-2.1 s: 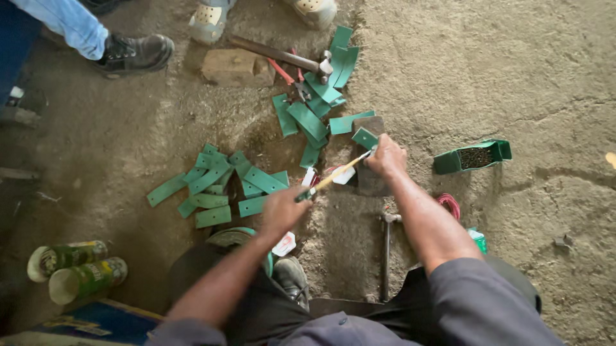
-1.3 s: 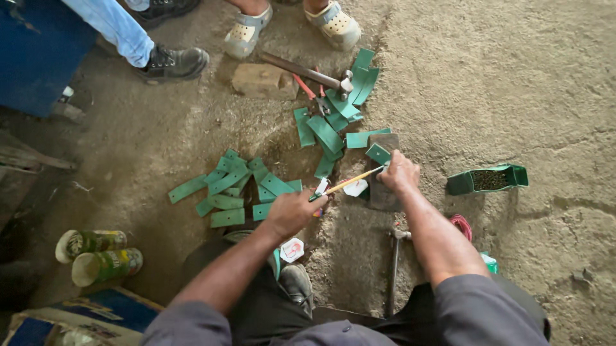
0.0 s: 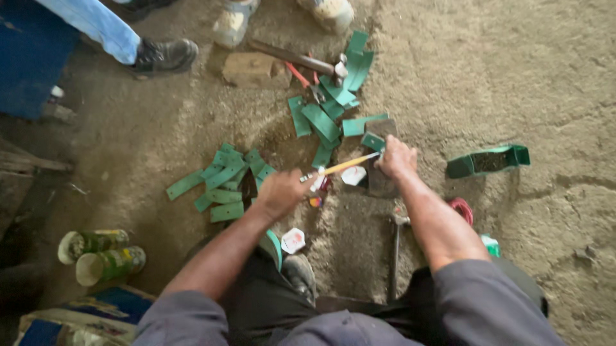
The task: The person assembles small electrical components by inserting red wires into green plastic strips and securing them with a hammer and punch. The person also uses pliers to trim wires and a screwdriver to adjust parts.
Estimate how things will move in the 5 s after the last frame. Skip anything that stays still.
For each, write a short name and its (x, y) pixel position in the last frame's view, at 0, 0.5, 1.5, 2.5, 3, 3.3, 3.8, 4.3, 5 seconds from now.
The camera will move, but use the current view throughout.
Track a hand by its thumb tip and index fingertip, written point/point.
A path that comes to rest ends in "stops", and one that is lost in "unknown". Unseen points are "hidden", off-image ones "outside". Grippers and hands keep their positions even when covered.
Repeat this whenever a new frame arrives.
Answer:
yellow-shafted screwdriver with green handle: (332, 170) (337, 187) (326, 206) (329, 205) (331, 205) (327, 199) (326, 193) (330, 194) (331, 204)
green plastic strip with white and green switch: (376, 145) (375, 145) (369, 165) stops
left hand: (311, 196)/(313, 182) (316, 193)/(312, 186) (310, 220)/(309, 214) (312, 214)/(308, 205) (316, 219)/(312, 208) (310, 227)/(311, 211) (301, 214)/(308, 205) (304, 217)/(316, 205) (313, 216)/(313, 211)
right hand: (375, 163)/(387, 144) (373, 161)/(386, 144) (367, 180)/(381, 163) (366, 177)/(380, 167) (368, 177)/(381, 167) (366, 182)/(383, 168) (368, 180)/(381, 167) stops

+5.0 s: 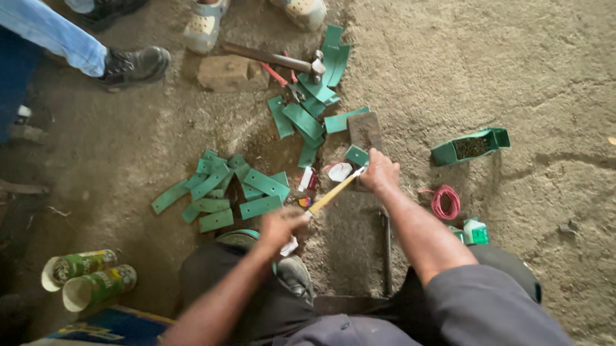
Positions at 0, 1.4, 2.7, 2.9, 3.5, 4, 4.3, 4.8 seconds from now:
yellow-shafted screwdriver with green handle: (322, 202) (319, 206) (318, 201) (315, 191) (313, 188) (319, 187) (318, 197) (319, 199)
left hand: (305, 217)/(306, 211) (308, 225)/(304, 215) (307, 207)/(304, 203) (301, 208)/(299, 203) (306, 216)/(303, 204) (301, 210)/(305, 201) (303, 198)/(302, 200) (302, 207)/(301, 204)
right hand: (360, 170)/(370, 160) (358, 171)/(370, 161) (357, 168)/(366, 155) stops

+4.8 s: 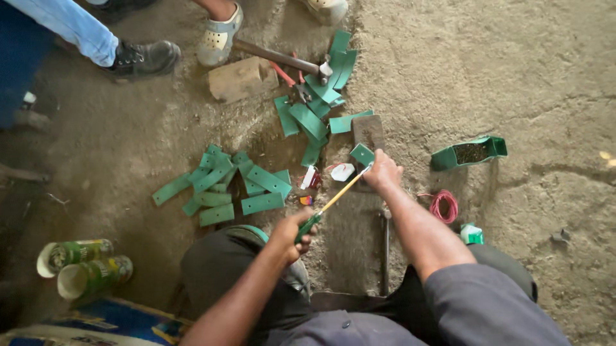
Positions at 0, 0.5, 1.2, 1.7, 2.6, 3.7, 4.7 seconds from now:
yellow-shafted screwdriver with green handle: (329, 205) (329, 197) (324, 197) (319, 192) (316, 192) (317, 191) (353, 152)
green plastic strip with white and green switch: (365, 158) (368, 159) (360, 154) (374, 153) (371, 171) (369, 173) (358, 212)
left hand: (312, 213)/(310, 209) (317, 207)/(311, 200) (315, 210)/(314, 209) (305, 209)/(300, 201) (307, 202)/(301, 195) (311, 201)/(304, 193) (355, 192)/(350, 184)
right hand: (363, 170)/(376, 160) (363, 172)/(377, 160) (365, 167)/(374, 156) (368, 169)/(386, 156) (371, 186)/(385, 169) (369, 190)/(383, 172) (366, 231)/(358, 205)

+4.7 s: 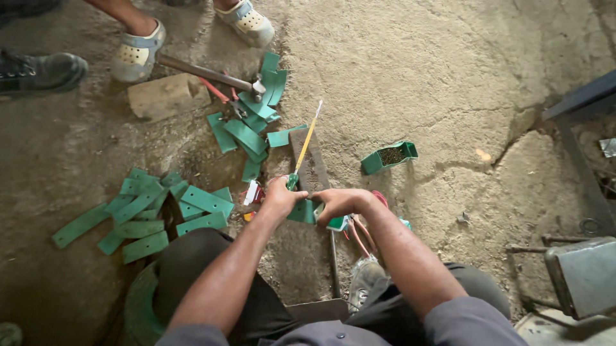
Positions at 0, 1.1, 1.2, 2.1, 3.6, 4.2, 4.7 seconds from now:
yellow-shafted screwdriver with green handle: (301, 157) (268, 138) (271, 137) (283, 147) (296, 208) (299, 210) (301, 212)
green plastic strip with white and green switch: (312, 212) (313, 164) (316, 166) (358, 167) (328, 170) stops
left hand: (306, 195)/(301, 188) (300, 180)/(289, 176) (304, 182)/(292, 176) (297, 186)/(291, 183) (287, 240)/(275, 225) (291, 241)/(280, 224) (292, 238)/(286, 228)
right hand: (323, 228)/(311, 206) (321, 148)/(317, 144) (321, 149)/(318, 143) (345, 172)/(358, 144) (317, 179)/(333, 166) stops

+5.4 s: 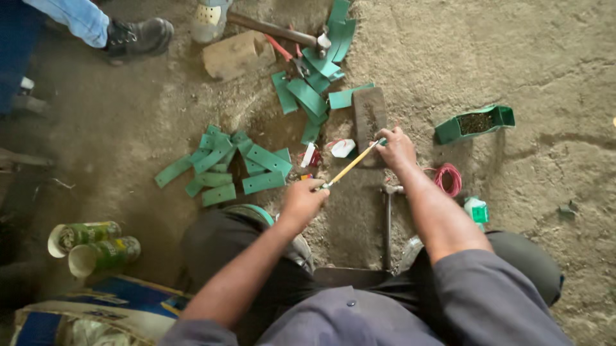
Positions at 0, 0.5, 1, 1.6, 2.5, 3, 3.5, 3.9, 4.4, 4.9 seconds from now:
yellow-shafted screwdriver with green handle: (340, 175) (336, 170) (338, 165) (339, 179) (329, 171) (333, 172) (331, 178) (326, 175) (330, 168) (331, 167)
left hand: (326, 185)/(325, 190) (325, 188)/(319, 190) (315, 184)/(317, 175) (318, 194)/(319, 193) (314, 197)/(313, 180) (309, 187)/(314, 174) (318, 193)/(319, 185) (312, 190)/(312, 181) (313, 191)/(314, 175) (309, 188)/(314, 173)
right hand: (371, 145)/(377, 137) (372, 149)/(378, 141) (370, 148)/(376, 139) (374, 148)/(385, 121) (373, 142)/(383, 133) stops

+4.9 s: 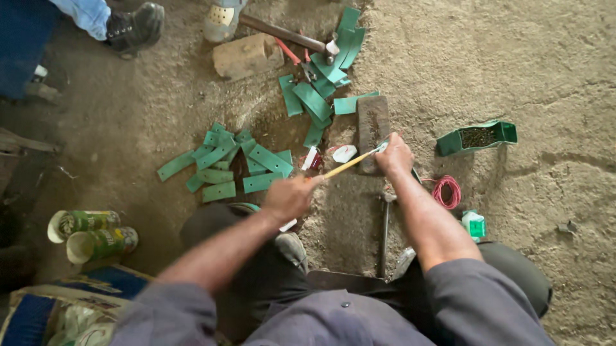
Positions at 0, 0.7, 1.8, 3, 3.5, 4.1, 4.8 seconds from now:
yellow-shafted screwdriver with green handle: (336, 171) (339, 178) (328, 234) (408, 250) (416, 251) (395, 252) (402, 243)
green plastic strip with white and green switch: (382, 147) (382, 149) (381, 204) (378, 237) (386, 238) (388, 227) (395, 224)
left hand: (312, 191)/(318, 177) (321, 184)/(318, 172) (336, 271)/(335, 267) outside outside outside/(357, 342) outside/(490, 299)
right hand: (376, 152)/(389, 142) (377, 150)/(389, 140) (365, 193)/(383, 178) (362, 241)/(377, 223) (368, 237)/(388, 221) (375, 230)/(389, 217) (381, 228)/(392, 217)

